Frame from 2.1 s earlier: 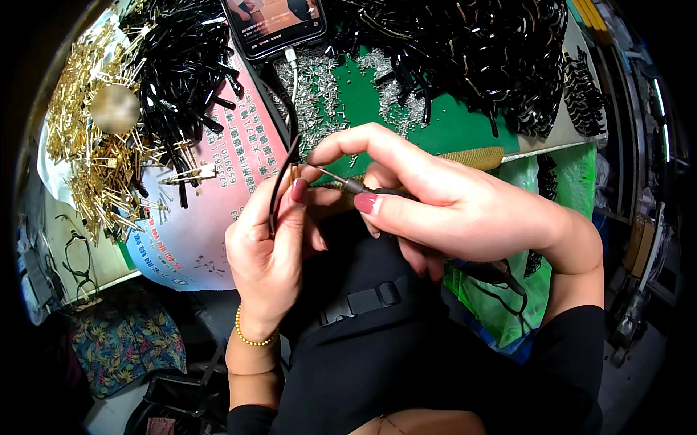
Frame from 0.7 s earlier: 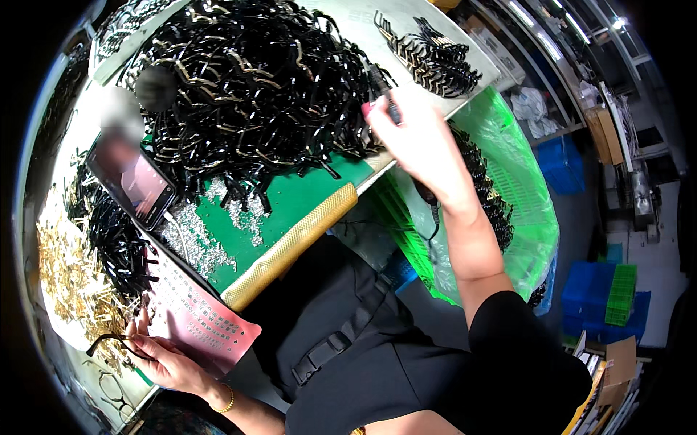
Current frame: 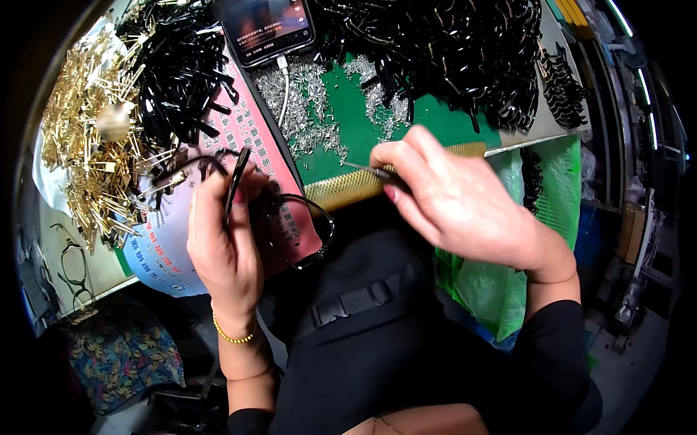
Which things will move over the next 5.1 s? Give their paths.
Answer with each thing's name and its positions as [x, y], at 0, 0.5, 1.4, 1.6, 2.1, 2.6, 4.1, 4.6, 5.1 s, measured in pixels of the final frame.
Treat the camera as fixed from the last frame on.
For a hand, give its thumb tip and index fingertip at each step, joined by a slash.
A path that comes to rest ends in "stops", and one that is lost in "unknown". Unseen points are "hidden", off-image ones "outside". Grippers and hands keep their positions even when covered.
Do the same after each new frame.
electric screwdriver: [401, 182] hidden hidden hidden hidden hidden [444, 150] [437, 143] [425, 131]
black eyeglass front frame: [281, 215] [265, 198] [280, 258] [282, 256] [287, 254] stops
black and gold temple arm: [180, 171] [106, 192] [208, 153] [187, 129] [191, 132] [201, 150] [216, 119] [220, 141] [208, 120]
black and gold temple arm: [233, 190] [132, 204] [246, 169] [224, 158] [232, 155] [236, 161] [245, 162] [247, 166] [234, 160]
left hand: [234, 189]/[241, 164] [164, 174]/[175, 151] [243, 177]/[253, 165] [247, 183]/[251, 164] [245, 177]/[241, 170] [248, 175]/[249, 169] [255, 178]/[255, 164] [249, 180]/[252, 168] [247, 169]/[250, 155]
right hand: [394, 193]/[376, 162] [395, 179]/[354, 154] [362, 201]/[295, 188] [355, 200]/[295, 189] [356, 213]/[293, 201] [360, 217]/[295, 201] [331, 179]/[287, 162] [316, 176]/[294, 155] [309, 172]/[298, 156]

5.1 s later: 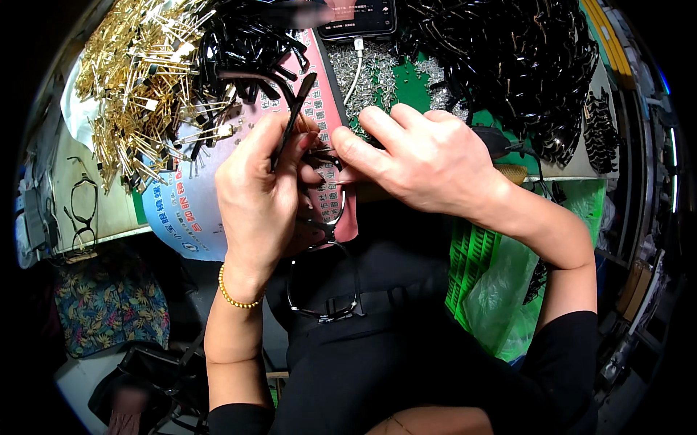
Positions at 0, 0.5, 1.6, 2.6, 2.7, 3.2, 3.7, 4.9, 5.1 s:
electric screwdriver: [485, 141] [420, 148] hidden hidden hidden hidden hidden hidden hidden
black eyeglass front frame: [325, 234] [311, 133] [297, 140] [301, 108] [302, 108] [301, 109] [302, 105] [303, 112] [300, 113]
black and gold temple arm: [272, 78] [219, 25] [236, 19] [216, 15] [212, 17] [211, 20] [205, 19] [201, 22] [192, 28]
black and gold temple arm: [290, 125] [264, 41] [269, 318] [259, 255] [257, 261] [259, 264] [262, 263] [267, 286] [281, 249]
left hand: [301, 138]/[308, 125] [271, 48]/[278, 34] [293, 248]/[284, 248] [300, 202]/[298, 204] [300, 204]/[298, 204] [314, 211]/[299, 207] [302, 201]/[300, 200] [307, 209]/[298, 210] [295, 205]/[303, 201]
right hand: [363, 156]/[358, 136] [448, 174]/[427, 128] [445, 176]/[408, 143] [450, 178]/[412, 145] [450, 180]/[413, 147] [446, 178]/[401, 135] [404, 208]/[347, 172] [407, 210]/[345, 188] [405, 209]/[344, 186]

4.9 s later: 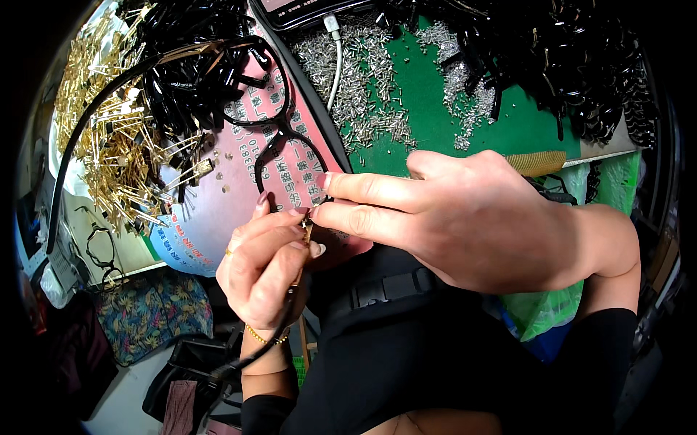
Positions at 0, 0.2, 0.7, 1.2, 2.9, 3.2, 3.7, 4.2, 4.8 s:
electric screwdriver: hidden hidden hidden hidden [513, 172] [495, 54] [549, 64] [592, 180] [546, 238]
black eyeglass front frame: [280, 127] [280, 126] [279, 117] [281, 116] [283, 112] [274, 108] [103, 288] [91, 242] [91, 242]
black and gold temple arm: [278, 328] [288, 284] [263, 308] hidden [269, 288] [269, 273] hidden hidden hidden
gold metal temple piece: hidden hidden hidden hidden hidden hidden hidden [123, 213] [287, 212]
black plastic temple tip: hidden hidden hidden hidden hidden hidden hidden [604, 128] [548, 234]
left hand: [307, 237]/[296, 245] [296, 231]/[302, 229] [320, 242]/[294, 239] [287, 219]/[287, 213] [292, 208]/[292, 220] [301, 201]/[303, 195] [101, 226]/[99, 232] [122, 220]/[117, 224] [265, 216]/[265, 176]
right hand: [421, 219]/[345, 208] [419, 219]/[344, 207] [414, 218]/[346, 199] [417, 217]/[346, 198] [381, 200]/[363, 170] [490, 69]/[507, 55] [513, 59]/[511, 43] [582, 141]/[584, 125] [489, 247]/[500, 229]

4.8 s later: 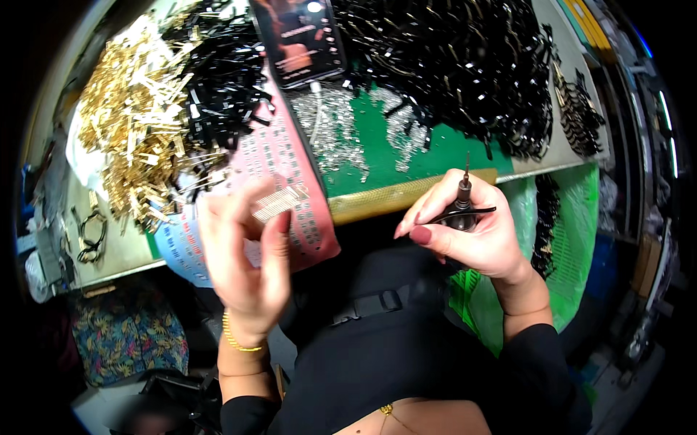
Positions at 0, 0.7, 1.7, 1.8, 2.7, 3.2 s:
electric screwdriver: [462, 215] [449, 205] [440, 180] [430, 186] [427, 188] [418, 231]
gold metal temple piece: [279, 202] [380, 224] [319, 197] [341, 198] [333, 199] [342, 189]
black plastic temple tip: [463, 212] [443, 192] [301, 152] [328, 136] [326, 143] [358, 133]
left hand: [264, 205]/[268, 177] [369, 234]/[383, 228] [330, 203]/[329, 182] [348, 205]/[348, 179] [339, 205]/[345, 193] [348, 207]/[348, 182]
right hand: [418, 227]/[424, 214] [412, 198]/[415, 198] [446, 188]/[435, 157] [438, 192]/[420, 165] [434, 189]/[405, 165] [395, 213]/[367, 179]

